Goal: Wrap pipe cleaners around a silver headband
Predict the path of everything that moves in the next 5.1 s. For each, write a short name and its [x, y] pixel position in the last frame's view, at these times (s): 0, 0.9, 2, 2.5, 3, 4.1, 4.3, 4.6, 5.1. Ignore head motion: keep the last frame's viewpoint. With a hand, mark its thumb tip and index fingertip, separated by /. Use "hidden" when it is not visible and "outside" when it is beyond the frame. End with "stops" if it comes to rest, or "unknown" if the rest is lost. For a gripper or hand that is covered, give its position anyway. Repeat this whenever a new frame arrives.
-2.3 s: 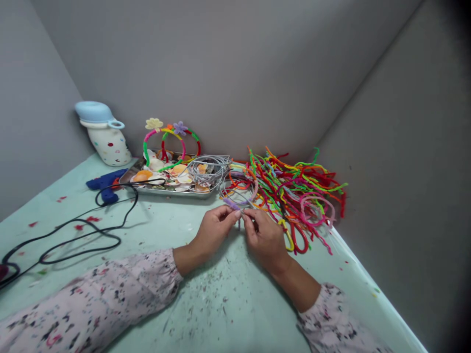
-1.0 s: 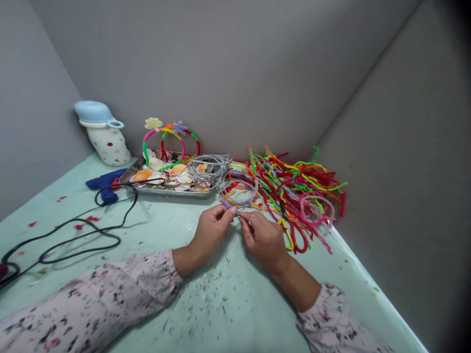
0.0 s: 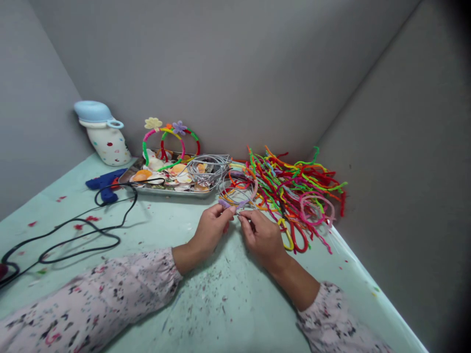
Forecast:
lavender pipe cleaner: [233, 206] [234, 207] [237, 207] [237, 210] [237, 209] [240, 212] stops

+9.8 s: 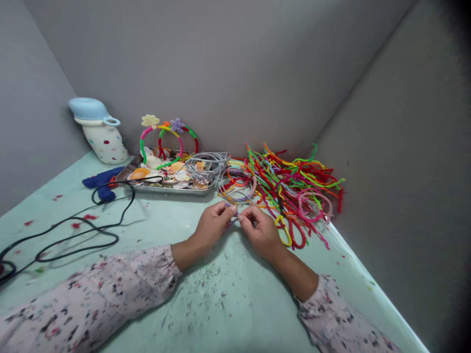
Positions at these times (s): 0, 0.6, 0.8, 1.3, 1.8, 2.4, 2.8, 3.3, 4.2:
lavender pipe cleaner: [235, 215] [235, 213] [235, 213] [233, 211] [233, 204] stops
left hand: [237, 206]/[231, 219] [237, 206]/[231, 217] [237, 206]/[232, 218] [235, 203]/[228, 215] [240, 211]/[236, 216] [238, 211]/[236, 215] [240, 211]/[237, 214] [239, 210]/[238, 212] [241, 210]/[237, 209]
right hand: [240, 217]/[242, 222] [240, 218]/[242, 222] [240, 219]/[241, 221] [240, 220]/[240, 217] [243, 214]/[242, 216] [246, 214]/[244, 210] [246, 214]/[244, 218] stops

